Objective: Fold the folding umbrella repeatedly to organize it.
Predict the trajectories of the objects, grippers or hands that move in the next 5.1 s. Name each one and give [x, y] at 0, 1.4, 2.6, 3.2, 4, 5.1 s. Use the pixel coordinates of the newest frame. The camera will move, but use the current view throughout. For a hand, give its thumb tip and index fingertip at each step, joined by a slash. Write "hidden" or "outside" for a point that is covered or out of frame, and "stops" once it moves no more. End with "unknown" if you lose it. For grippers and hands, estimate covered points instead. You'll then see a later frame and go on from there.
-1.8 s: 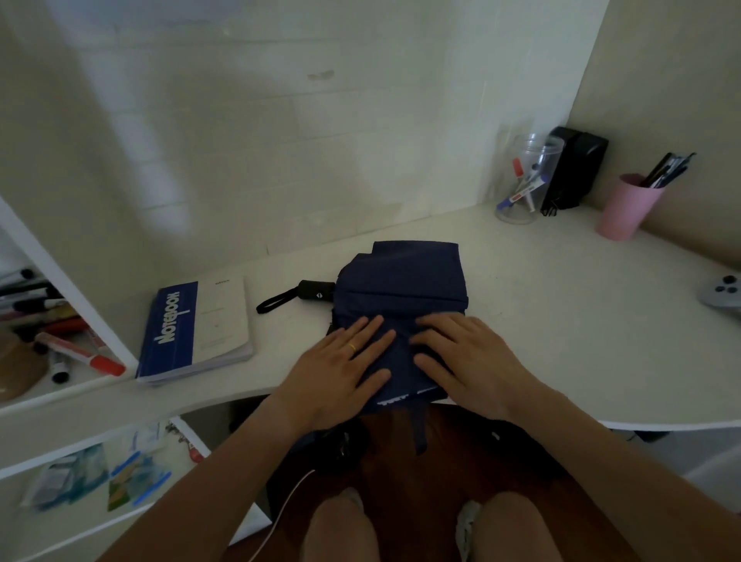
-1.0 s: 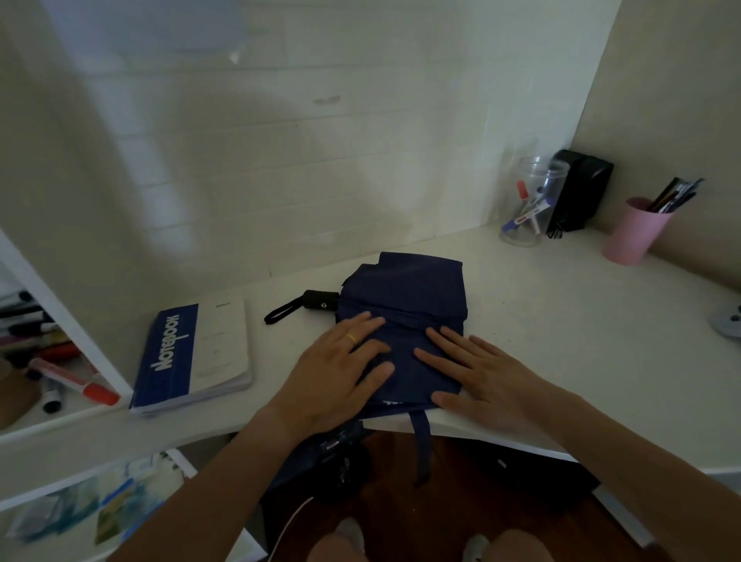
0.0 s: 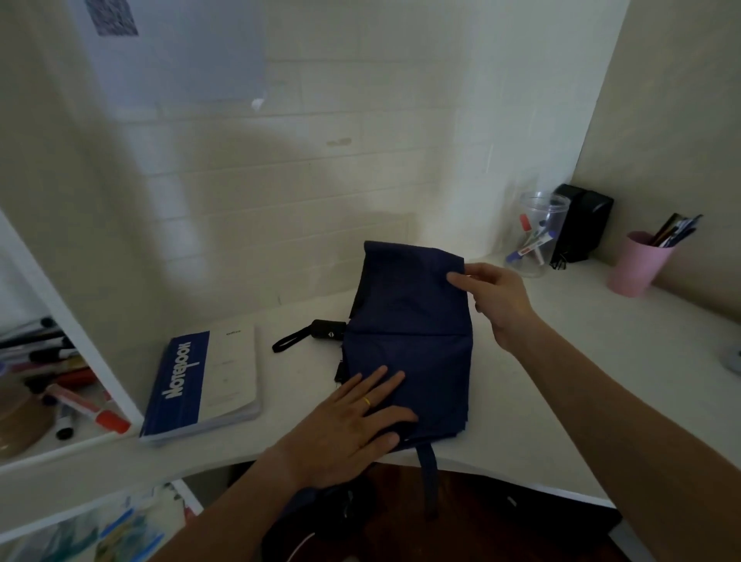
navy folding umbrella: [408, 334] [409, 361] [409, 363] [406, 365] [407, 366] [402, 378]
left hand: [397, 430]/[417, 412] [376, 377]/[367, 405] [366, 403]/[350, 428] [361, 432]/[345, 449] [394, 439]/[382, 375] [393, 438]/[389, 387]
right hand: [451, 277]/[453, 272] [463, 379]/[458, 405] [460, 425]/[457, 410] [440, 387]/[440, 387] [429, 449]/[434, 381] [452, 410]/[451, 400]

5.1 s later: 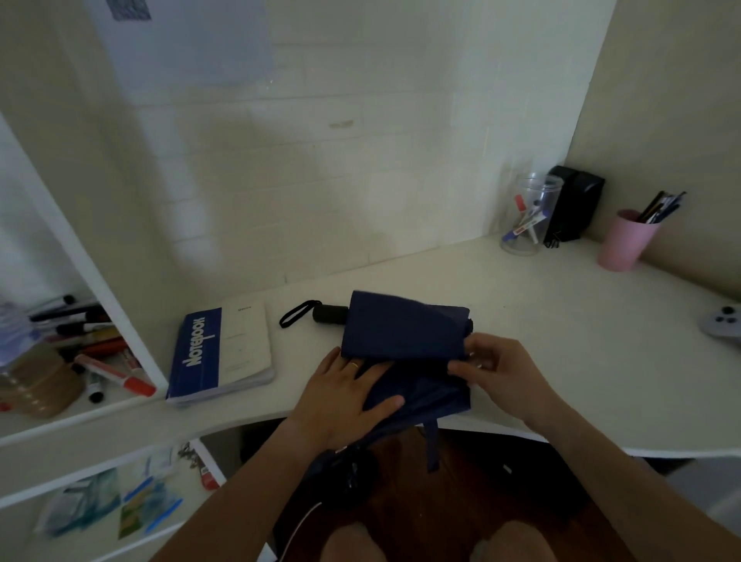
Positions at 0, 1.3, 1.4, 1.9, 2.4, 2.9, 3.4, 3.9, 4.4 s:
navy folding umbrella: [405, 342] [410, 348] [410, 349] [409, 352] [410, 354] [412, 359] [409, 355] [422, 357] [416, 358]
left hand: [398, 395]/[393, 352] [370, 361]/[339, 392] [370, 362]/[341, 394] [363, 358]/[339, 394] [366, 364]/[341, 397] [375, 393]/[390, 338] [376, 405]/[410, 368] [414, 369]/[416, 344] [407, 394]/[414, 361]
right hand: [452, 369]/[450, 360] [455, 358]/[462, 363] [455, 362]/[464, 351] [465, 380]/[462, 371] [466, 403]/[465, 393] [464, 403]/[468, 408] [418, 390]/[415, 348] [433, 410]/[427, 364] [424, 334]/[421, 331]

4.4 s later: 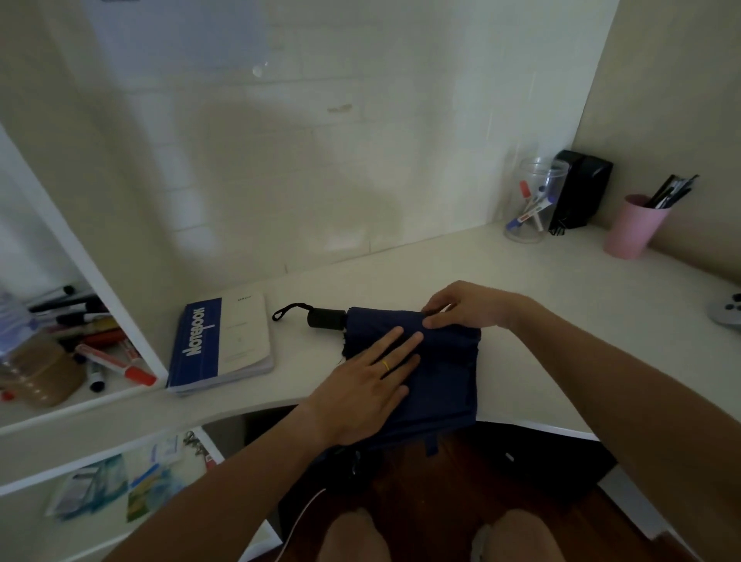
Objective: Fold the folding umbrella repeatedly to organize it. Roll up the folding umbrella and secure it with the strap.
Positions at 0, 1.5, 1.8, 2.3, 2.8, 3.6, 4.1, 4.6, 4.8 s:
navy folding umbrella: [417, 348] [422, 336] [421, 334] [429, 341] [434, 347] [438, 351] [459, 355] [464, 364] [467, 365]
left hand: [407, 385]/[414, 351] [445, 422]/[472, 393] [424, 364]/[442, 343] [404, 347]/[407, 325] [422, 355]/[423, 327] [427, 360]/[428, 329] [442, 369]/[448, 342] [436, 381]/[451, 355] [436, 376]/[453, 358]
right hand: [425, 324]/[422, 320] [450, 339]/[442, 323] [452, 341]/[435, 313] [461, 334]/[446, 314] [467, 358]/[458, 331] [466, 428]/[482, 383] [477, 429]/[466, 415] [485, 366]/[483, 358] [484, 366]/[479, 327]

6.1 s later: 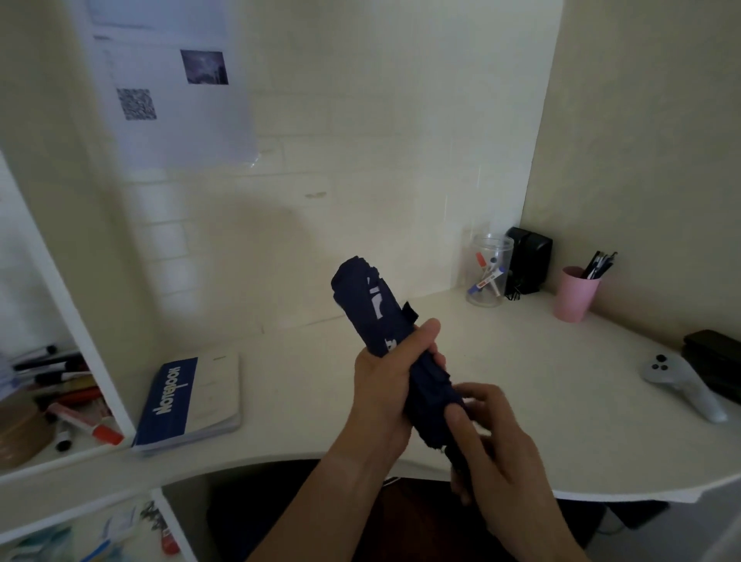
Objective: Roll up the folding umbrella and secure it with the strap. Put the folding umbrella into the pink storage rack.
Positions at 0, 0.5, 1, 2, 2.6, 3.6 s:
navy folding umbrella: [405, 365] [427, 412] [454, 393] outside outside outside
left hand: [445, 329]/[433, 345] [386, 291]/[391, 315] [510, 375]/[487, 377] outside outside outside
right hand: [446, 409]/[440, 387] [488, 469]/[438, 436] [492, 430]/[467, 450] outside outside outside

